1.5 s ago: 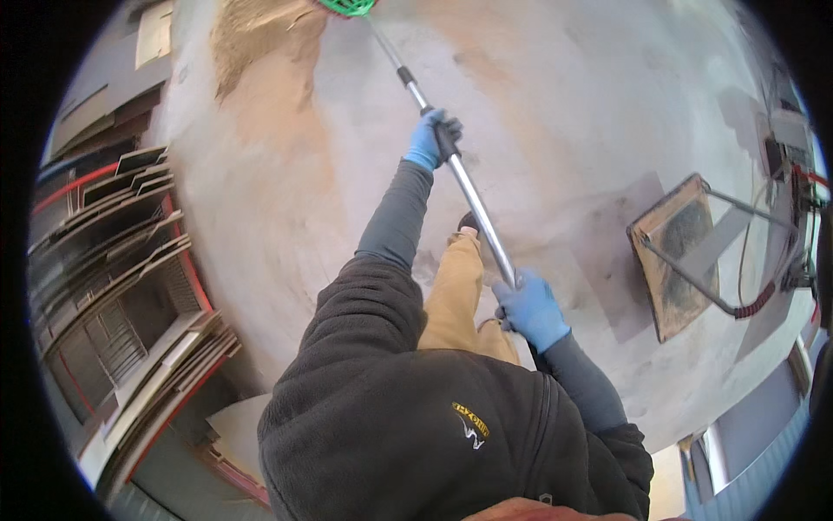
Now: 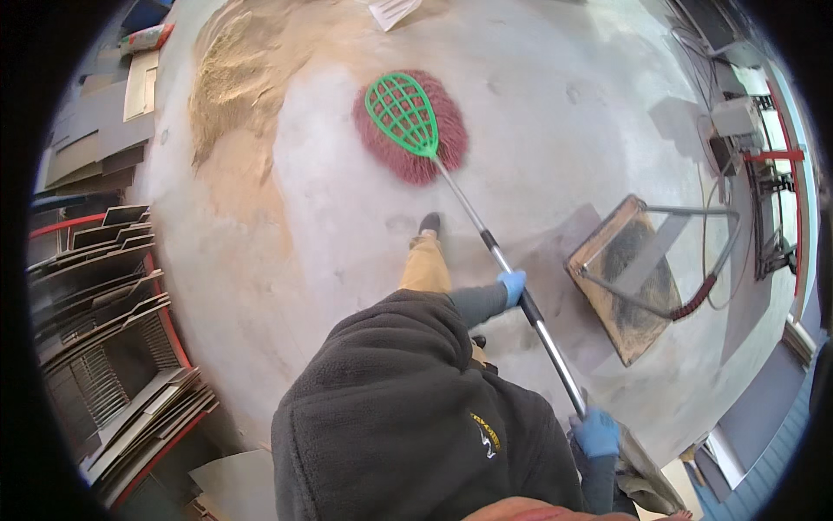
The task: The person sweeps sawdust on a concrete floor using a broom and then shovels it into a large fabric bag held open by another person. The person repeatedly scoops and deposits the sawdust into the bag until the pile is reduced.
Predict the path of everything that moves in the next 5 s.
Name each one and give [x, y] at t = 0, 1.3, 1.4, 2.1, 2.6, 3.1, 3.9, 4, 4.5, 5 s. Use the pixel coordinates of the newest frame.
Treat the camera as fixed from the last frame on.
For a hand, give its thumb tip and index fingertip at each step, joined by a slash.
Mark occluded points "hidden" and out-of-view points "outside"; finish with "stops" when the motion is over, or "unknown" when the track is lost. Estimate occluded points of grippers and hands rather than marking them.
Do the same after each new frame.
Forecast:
green broom with red bristles and metal handle: [484, 234] [332, 141] [323, 152] [291, 106] [303, 25] [317, 8] [289, 54] [276, 73] [222, 131] [240, 83]
left hand: [523, 277]/[523, 282] [396, 139]/[400, 137] [385, 144]/[390, 144] [351, 104]/[351, 101] [357, 32]/[360, 31] [370, 18]/[371, 19] [343, 51]/[343, 51] [330, 68]/[330, 68] [266, 132]/[267, 129] [288, 84]/[290, 80]
right hand: [575, 422]/[588, 422] [533, 113]/[539, 111] [517, 95]/[523, 94] [413, 4]/[418, 5] outside [439, 24]/[447, 23] [433, 14]/[436, 12] [408, 15]/[410, 14] [282, 39]/[285, 39] [309, 12]/[312, 11]

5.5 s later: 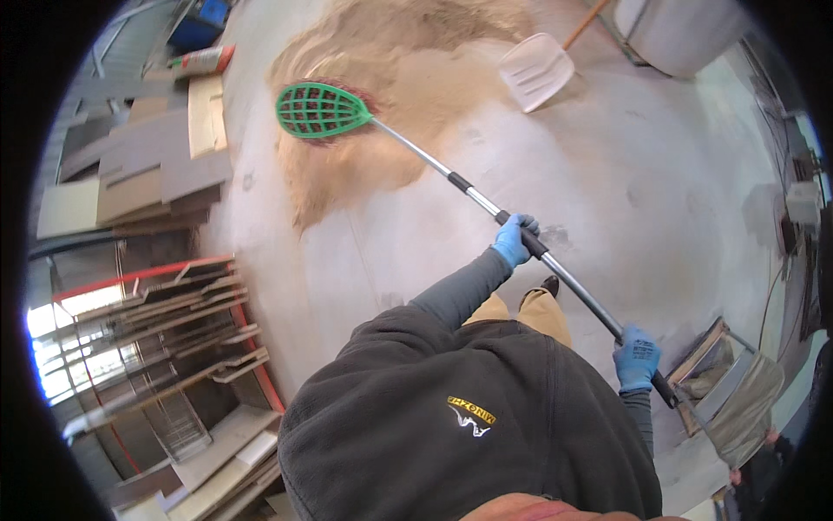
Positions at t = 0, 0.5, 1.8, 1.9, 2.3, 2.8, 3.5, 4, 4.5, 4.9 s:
green broom with red bristles and metal handle: [458, 181] [550, 164] [631, 367] [633, 369] [626, 338] [555, 262] [436, 126] [506, 94] [583, 41] outside
left hand: [526, 216]/[525, 219] [567, 194]/[568, 198] [629, 420]/[629, 423] [627, 417]/[627, 419] [630, 382]/[631, 383] [579, 314]/[579, 316] [473, 158]/[471, 159] [539, 130]/[540, 133] [610, 77]/[613, 76] outside
right hand: [620, 338]/[625, 337] [643, 350]/[646, 348] outside outside outside/[639, 519] [644, 456]/[649, 452] [566, 273]/[568, 274] [679, 239]/[681, 239] [770, 106]/[766, 94] unknown

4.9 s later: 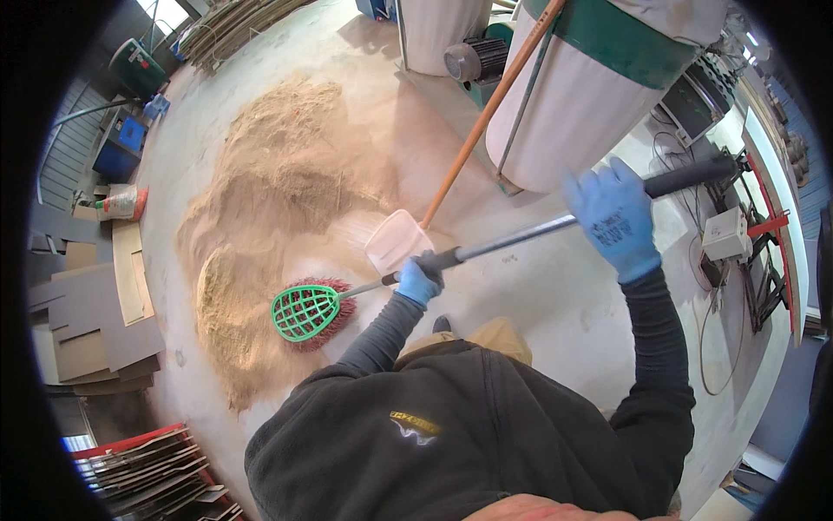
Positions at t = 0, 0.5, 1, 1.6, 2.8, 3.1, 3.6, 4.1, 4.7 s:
green broom with red bristles and metal handle: [389, 279] [361, 180] [336, 192] [330, 174] [427, 158] [442, 150] [505, 186] [607, 192] [594, 201]
white shovel with wooden handle: [476, 130] [476, 130] [517, 82] [636, 62] [661, 111] [662, 118] [650, 136] stops
left hand: [419, 256]/[422, 252] [355, 178]/[355, 178] [336, 182]/[338, 184] [331, 170]/[335, 170] [424, 146]/[436, 150] [442, 144]/[447, 145] [516, 157]/[519, 154] [633, 178]/[637, 177] [609, 197]/[612, 196]
right hand: [587, 194]/[572, 172] [522, 47]/[552, 41] [534, 10]/[534, 19] outside/[669, 0] [679, 63]/[681, 69] [686, 73]/[696, 67] [691, 44]/[673, 31] [763, 121]/[763, 130] [741, 139]/[740, 147]

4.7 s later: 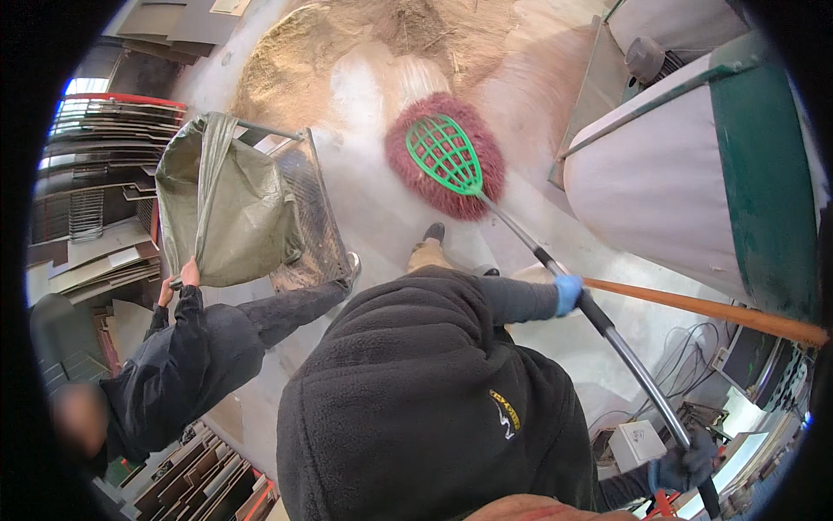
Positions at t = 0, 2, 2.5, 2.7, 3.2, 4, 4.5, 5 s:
green broom with red bristles and metal handle: [543, 257] [399, 65] [639, 96] [701, 93] [705, 82] [363, 436] stops
white shovel with wooden handle: [677, 301] [677, 301] [677, 301] [677, 301] [705, 309] [558, 345] [339, 418] [302, 414]
left hand: [581, 280]/[585, 284] [480, 95]/[488, 97] [634, 94]/[646, 101] [648, 83]/[667, 99] [641, 74]/[655, 91] [384, 243]/[405, 250] [368, 336]/[388, 334] [302, 410]/[316, 405]
right hand: [710, 464]/[698, 466] [745, 337]/[749, 324] unknown

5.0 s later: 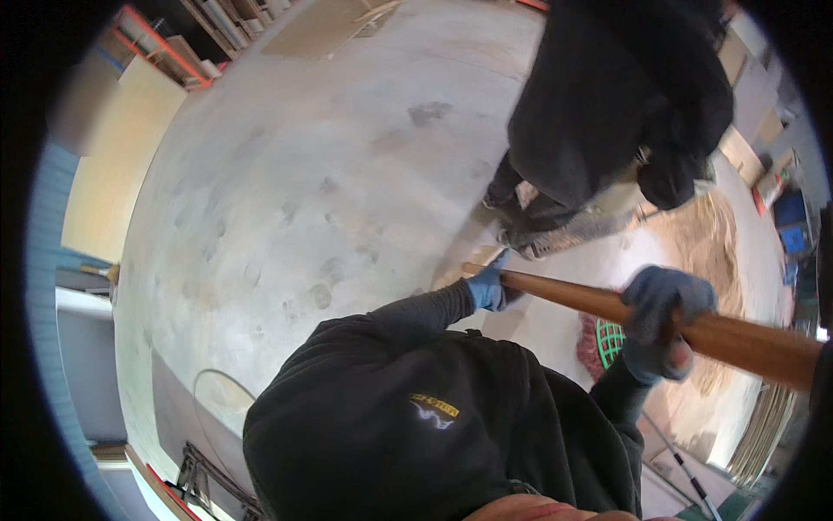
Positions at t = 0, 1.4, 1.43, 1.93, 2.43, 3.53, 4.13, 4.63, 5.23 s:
white shovel with wooden handle: [560, 292] [434, 55] [438, 52] [494, 27] [548, 27] [566, 31] [536, 16] [530, 14] [581, 38]
left hand: [507, 252]/[517, 276] [356, 57]/[360, 58] [362, 49]/[367, 49] [460, 1]/[464, 3] [538, 2]/[538, 2] [593, 35]/[592, 34] [567, 20]/[565, 19] [558, 15]/[554, 16] [611, 36]/[609, 36]
right hand: [673, 365]/[675, 316] outside outside outside outside outside outside outside outside

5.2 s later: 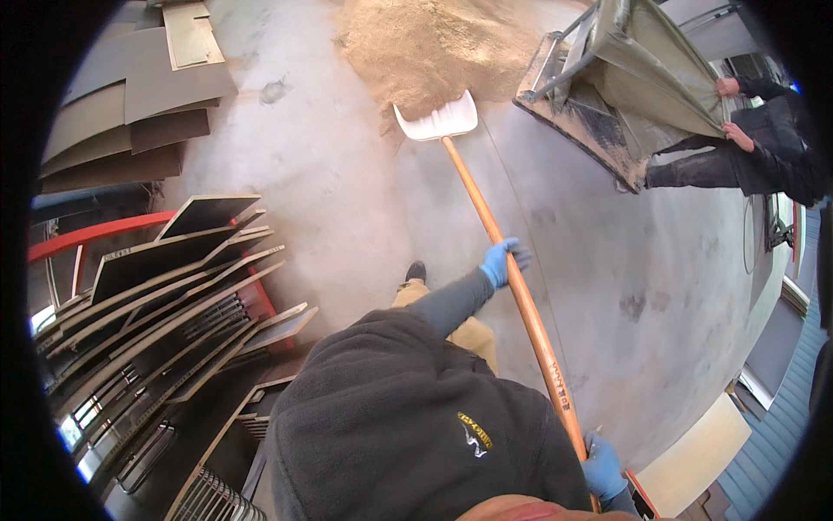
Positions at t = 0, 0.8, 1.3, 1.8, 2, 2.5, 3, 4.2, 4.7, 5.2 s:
white shovel with wooden handle: [517, 281] [514, 120] [480, 93] [459, 90] [455, 100] [458, 105] [463, 98] [504, 55] [556, 33] [652, 110]
left hand: [514, 241]/[517, 247] [507, 115]/[508, 117] [454, 62]/[450, 74] [433, 60]/[430, 66] [440, 63]/[437, 69] [442, 67]/[443, 68] [449, 58]/[450, 59] [487, 14]/[487, 12] outside [638, 70]/[641, 70]
right hand: [565, 466]/[575, 444] [579, 220]/[580, 221] [504, 136]/[510, 148] [471, 114]/[478, 118] [470, 126]/[477, 129] [471, 133]/[476, 136] [479, 140]/[485, 142] [529, 107]/[536, 112] [573, 101]/[581, 109] [675, 208]/[675, 213]

